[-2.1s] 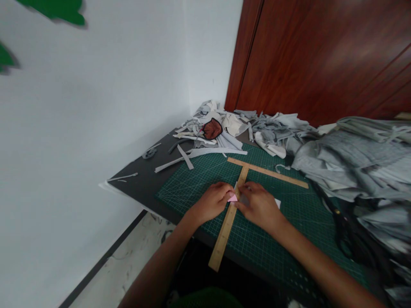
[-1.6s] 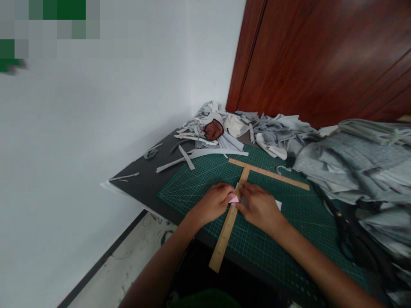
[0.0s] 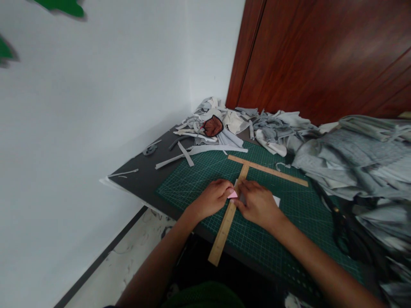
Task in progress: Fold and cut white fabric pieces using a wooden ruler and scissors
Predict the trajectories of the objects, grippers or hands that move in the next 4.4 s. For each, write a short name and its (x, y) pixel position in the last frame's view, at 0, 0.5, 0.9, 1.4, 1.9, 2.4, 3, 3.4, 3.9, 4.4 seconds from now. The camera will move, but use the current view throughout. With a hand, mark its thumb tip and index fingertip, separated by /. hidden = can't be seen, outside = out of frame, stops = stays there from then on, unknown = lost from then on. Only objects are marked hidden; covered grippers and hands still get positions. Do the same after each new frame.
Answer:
pink tailor's chalk: (233, 194) (233, 194) (232, 192) (233, 191) (234, 193) (234, 194) (231, 190) (236, 175) stops
left hand: (232, 190)/(235, 192) (231, 189)/(234, 193) (230, 185)/(231, 192) (231, 186)/(231, 194) (232, 188)/(234, 193) (232, 189)/(235, 193) (229, 185)/(229, 192) (235, 172)/(234, 175) (235, 172)/(237, 174) (237, 173)/(237, 181)
right hand: (234, 199)/(237, 190) (234, 198)/(236, 193) (234, 197)/(237, 195) (235, 199)/(237, 195) (235, 198)/(237, 192) (234, 199)/(235, 191) (235, 198)/(237, 195) (234, 198)/(235, 189) (234, 198)/(236, 191) (235, 197)/(234, 180)

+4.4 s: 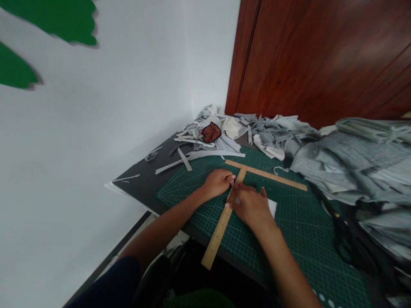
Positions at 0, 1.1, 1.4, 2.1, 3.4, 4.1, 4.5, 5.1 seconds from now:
pink tailor's chalk: (232, 181) (231, 181) (234, 179) (233, 181) (228, 191) (226, 185) (227, 187) (228, 181)
left hand: (233, 177)/(233, 186) (232, 182)/(235, 183) (234, 179)/(236, 184) (233, 181)/(234, 187) (228, 192)/(230, 199) (226, 186)/(230, 185) (226, 187)/(230, 187) (228, 182)/(230, 178)
right hand: (230, 202)/(230, 185) (230, 202)/(230, 189) (230, 202)/(230, 188) (230, 201)/(231, 186) (230, 202)/(231, 199) (230, 203)/(233, 198) (230, 204)/(233, 193) (240, 191)/(239, 184)

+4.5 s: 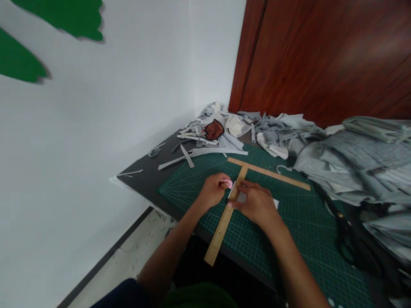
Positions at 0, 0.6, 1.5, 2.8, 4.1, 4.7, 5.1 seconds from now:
wide wooden ruler: (228, 213) (228, 211) (225, 213) (222, 207) (220, 196) (224, 184) (241, 180)
pink tailor's chalk: (229, 184) (230, 178) (276, 180) (286, 185) hidden hidden hidden
white rectangular fabric piece: (251, 199) (251, 199) (251, 199) (251, 199) (256, 205) (261, 210) (254, 199)
left hand: (228, 184)/(231, 183) (230, 178)/(232, 175) (242, 207)/(241, 186) (249, 182)/(244, 172) (241, 199)/(246, 186) (260, 222)/(267, 208) (267, 228)/(269, 208)
right hand: (231, 200)/(235, 189) (242, 188)/(241, 181) (279, 177)/(272, 172) (277, 182)/(276, 185) (261, 193)/(262, 180) (265, 190)/(264, 190) (280, 191)/(279, 195)

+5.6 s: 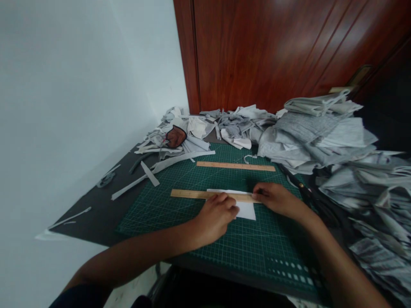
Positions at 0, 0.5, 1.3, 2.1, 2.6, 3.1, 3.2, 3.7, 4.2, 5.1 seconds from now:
left hand: (230, 218)/(236, 215) (230, 208)/(233, 202) (227, 206)/(227, 197) (228, 209)/(232, 199) (240, 234)/(236, 214) (263, 268)/(239, 213) (263, 268)/(239, 214) (264, 271)/(239, 215) (264, 268)/(238, 215) (224, 211)/(229, 198)
right hand: (253, 196)/(254, 200) (251, 202)/(253, 201) (239, 208)/(246, 200) (239, 208)/(246, 200) (240, 208)/(246, 199) (239, 207)/(247, 201) (240, 206)/(247, 201) (247, 203)/(249, 204) (234, 201)/(229, 202) (236, 202)/(233, 206)

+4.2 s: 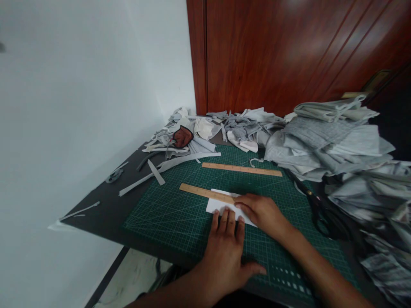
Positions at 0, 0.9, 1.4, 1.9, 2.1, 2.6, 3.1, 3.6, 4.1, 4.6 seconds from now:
left hand: (270, 276)/(243, 219) (229, 214)/(234, 201) (232, 213)/(235, 202) (233, 212)/(236, 202) (234, 212)/(236, 202) (233, 212)/(234, 201) (230, 215)/(235, 200) (229, 216)/(236, 200) stops
right hand: (239, 205)/(234, 205) (241, 206)/(238, 209) (241, 206)/(236, 209) (241, 207)/(235, 207) (241, 207)/(234, 208) (243, 206)/(236, 207) (244, 204)/(239, 206) (244, 204)/(241, 208) (267, 193)/(266, 196) (267, 211)/(271, 207)

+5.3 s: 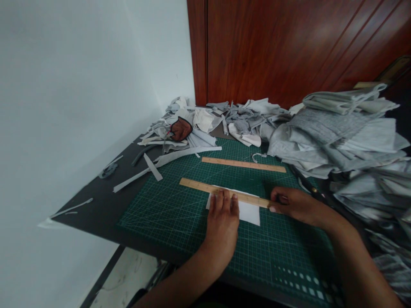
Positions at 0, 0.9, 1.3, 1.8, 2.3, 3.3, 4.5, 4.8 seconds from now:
pink tailor's chalk: hidden hidden hidden hidden hidden (242, 214) (219, 198) (214, 183)
left hand: (227, 214)/(235, 197) (227, 213)/(235, 197) (227, 213)/(235, 197) (227, 213)/(235, 197) (227, 213)/(235, 197) (238, 216)/(241, 201) (256, 229)/(239, 195) (265, 238)/(233, 193)
right hand: (269, 207)/(274, 207) (271, 207)/(274, 207) (270, 206)/(275, 207) (271, 207)/(275, 207) (271, 207)/(275, 207) (237, 222)/(230, 212) (220, 193)/(218, 204) (215, 184)/(211, 185)

